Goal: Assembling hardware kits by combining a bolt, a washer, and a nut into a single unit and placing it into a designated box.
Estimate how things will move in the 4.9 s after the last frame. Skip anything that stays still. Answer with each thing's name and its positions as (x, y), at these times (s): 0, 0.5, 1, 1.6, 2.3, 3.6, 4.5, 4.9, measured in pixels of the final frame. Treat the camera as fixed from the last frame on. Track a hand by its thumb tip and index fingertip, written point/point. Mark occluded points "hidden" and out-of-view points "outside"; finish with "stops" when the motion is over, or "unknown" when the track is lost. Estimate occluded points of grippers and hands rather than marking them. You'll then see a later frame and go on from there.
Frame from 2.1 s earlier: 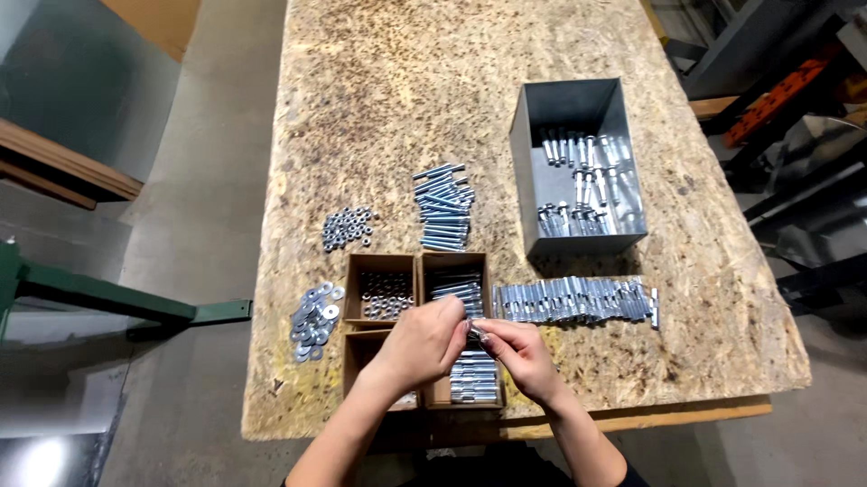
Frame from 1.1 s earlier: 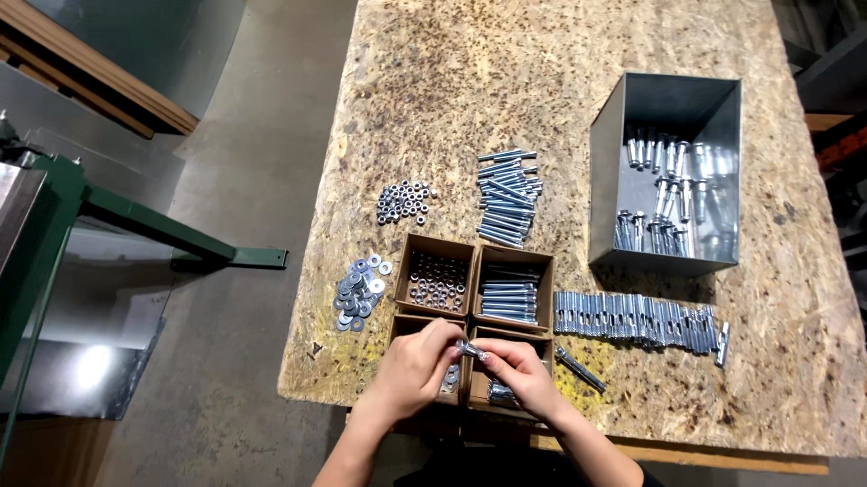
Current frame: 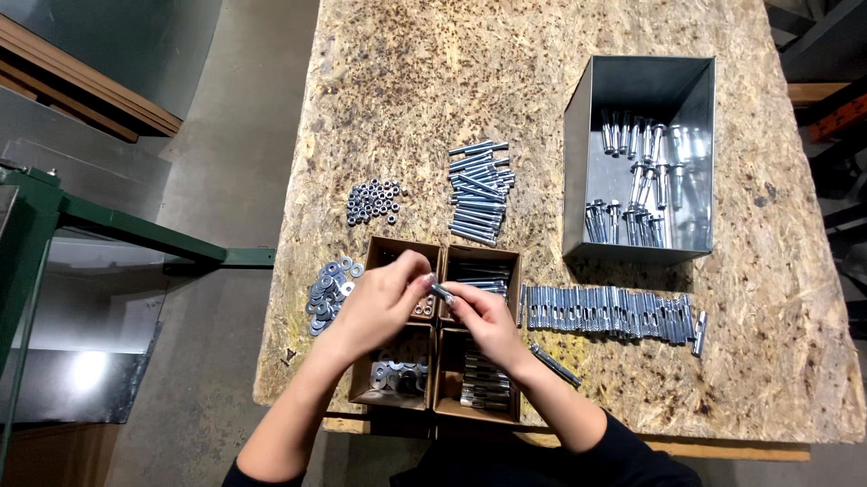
steel sleeve anchor bolt: (442, 291) (486, 281) (506, 291) (487, 303) (453, 325) (490, 350) (557, 343) (486, 285)
left hand: (429, 280)/(428, 274) (401, 276)/(407, 272) (393, 283)/(394, 286) (391, 263)/(402, 265) (397, 341)/(408, 320) (467, 346)/(468, 343) (463, 353)/(472, 343) (396, 305)/(405, 299)
right hand: (452, 300)/(436, 289) (493, 293)/(479, 281) (516, 297)/(500, 282) (497, 316)/(482, 301) (469, 335)/(454, 321) (498, 363)/(485, 341) (560, 355)/(550, 333) (487, 295)/(486, 286)

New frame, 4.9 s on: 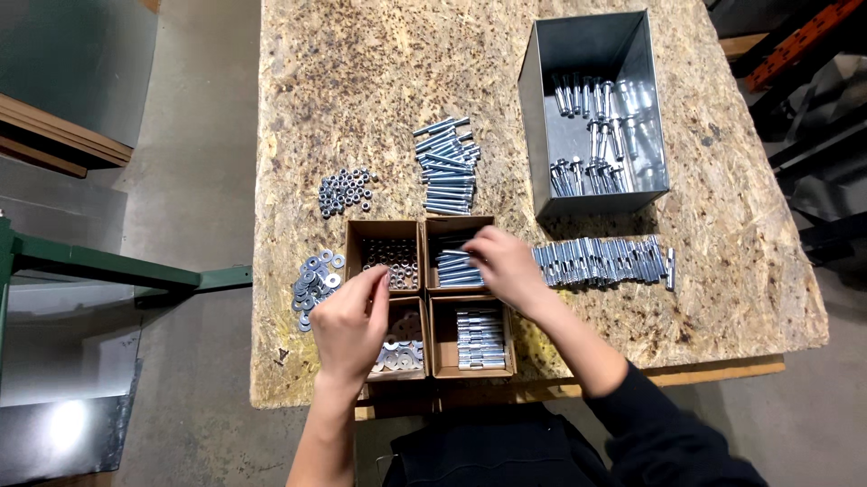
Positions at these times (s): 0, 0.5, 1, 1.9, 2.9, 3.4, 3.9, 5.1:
steel sleeve anchor bolt: (559, 97) (559, 97) (559, 97) (534, 107) (563, 211) (436, 322) (410, 353) (412, 313)
left hand: (382, 276)/(390, 270) (379, 286)/(382, 282) (454, 218)/(458, 210) (422, 193)/(424, 186) (493, 220)/(501, 198) (429, 320)/(427, 311) (390, 352)/(393, 349) (398, 310)/(405, 303)
right hand: (469, 263)/(467, 254) (465, 250)/(463, 249) (599, 175)/(596, 164) (534, 117)/(532, 118) (566, 227)/(560, 208) (442, 326)/(430, 314) (419, 352)/(405, 337) (422, 315)/(407, 301)

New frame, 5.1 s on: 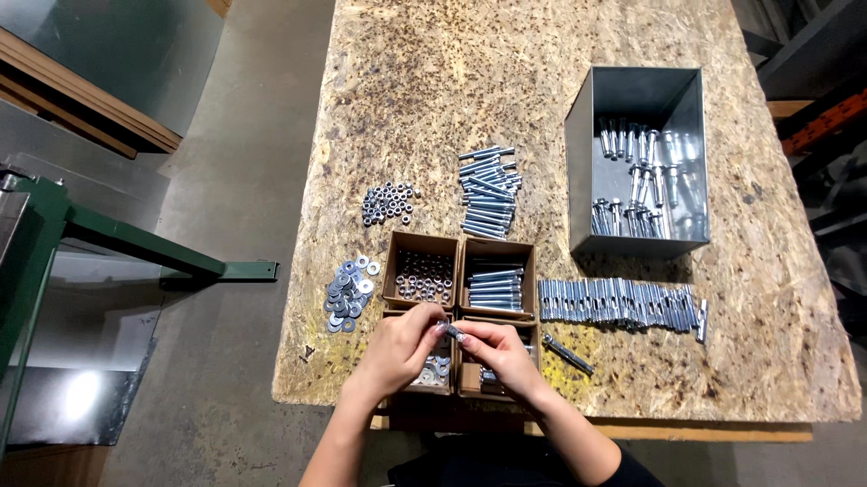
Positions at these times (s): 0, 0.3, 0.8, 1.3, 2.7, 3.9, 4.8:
steel sleeve anchor bolt: (451, 330) (448, 318) (451, 276) (502, 260) (451, 297) (500, 331) (586, 318)
left hand: (438, 326)/(443, 320) (438, 296)/(423, 330) (435, 261)/(440, 262) (430, 295)/(435, 291) (442, 301)/(445, 283) (480, 333)/(477, 330) (485, 355)/(488, 349)
right hand: (458, 334)/(444, 318) (453, 326)/(441, 310) (459, 287)/(450, 271) (508, 271)/(504, 253) (459, 307)/(449, 292) (496, 340)/(492, 322) (599, 333)/(594, 318)

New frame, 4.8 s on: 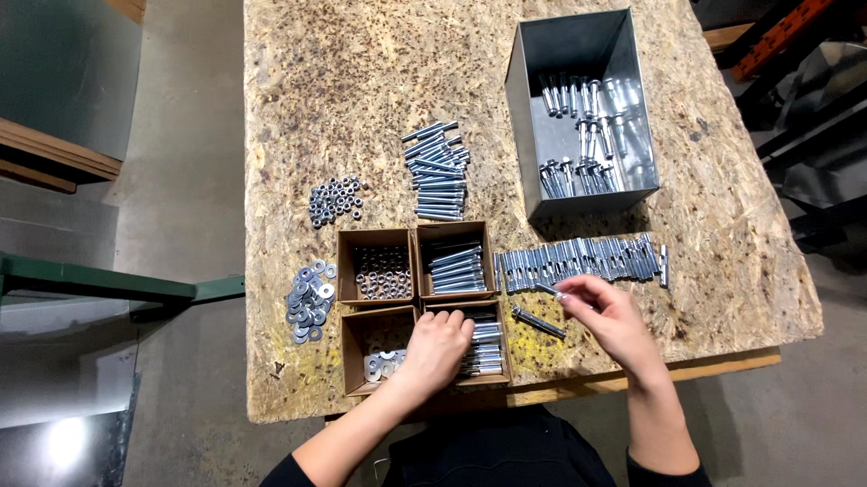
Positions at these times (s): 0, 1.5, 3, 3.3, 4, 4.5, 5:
steel sleeve anchor bolt: (547, 97) (547, 97) (561, 90) (578, 158) (442, 257) (410, 281) (396, 272)
left hand: (459, 340)/(461, 334) (428, 264)/(422, 274) (488, 232)/(489, 234) (500, 221)/(504, 209) (429, 252)/(429, 254) (381, 268)/(388, 276) (381, 270)/(381, 261)
right hand: (563, 302)/(556, 288) (572, 208)/(562, 201) (560, 98)/(565, 109) (589, 161)/(576, 157) (450, 271)/(438, 254) (420, 283)/(403, 272) (402, 274)/(384, 261)

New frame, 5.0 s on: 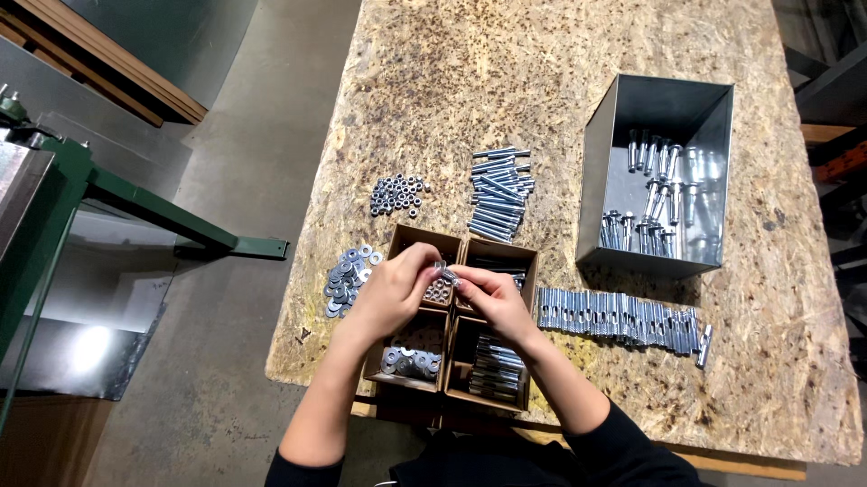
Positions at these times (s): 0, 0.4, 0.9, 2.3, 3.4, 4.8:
steel sleeve anchor bolt: (448, 275) (447, 256) (441, 242) (463, 236) (488, 233) (493, 236)
left hand: (438, 268)/(439, 260) (434, 252)/(441, 242) (438, 226)/(418, 255) (417, 248)/(417, 249) (425, 277)/(434, 275) (430, 277)/(432, 279)
right hand: (455, 277)/(441, 261) (455, 259)/(442, 243) (451, 256)/(439, 240) (469, 254)/(461, 238) (497, 252)/(490, 239) (501, 254)/(495, 240)

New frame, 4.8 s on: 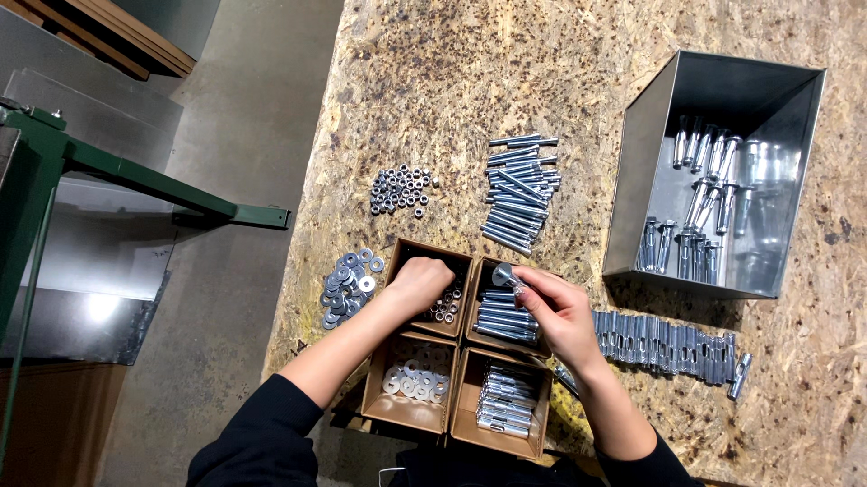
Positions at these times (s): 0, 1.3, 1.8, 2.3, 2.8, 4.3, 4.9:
steel sleeve anchor bolt: (511, 279) (513, 281) (506, 286) (473, 335) (505, 349) (637, 389) (561, 401)
left hand: (436, 283)/(438, 284) (439, 291)/(439, 291) (451, 291)/(453, 277) (465, 347)/(470, 323) (414, 387)/(419, 362) (484, 404)/(488, 400) (540, 397)/(544, 387)
right hand: (519, 289)/(512, 271) (521, 291)/(514, 273) (517, 297)/(509, 276) (479, 344)/(470, 323) (511, 358)/(503, 336) (648, 407)/(641, 384) (552, 406)/(542, 365)

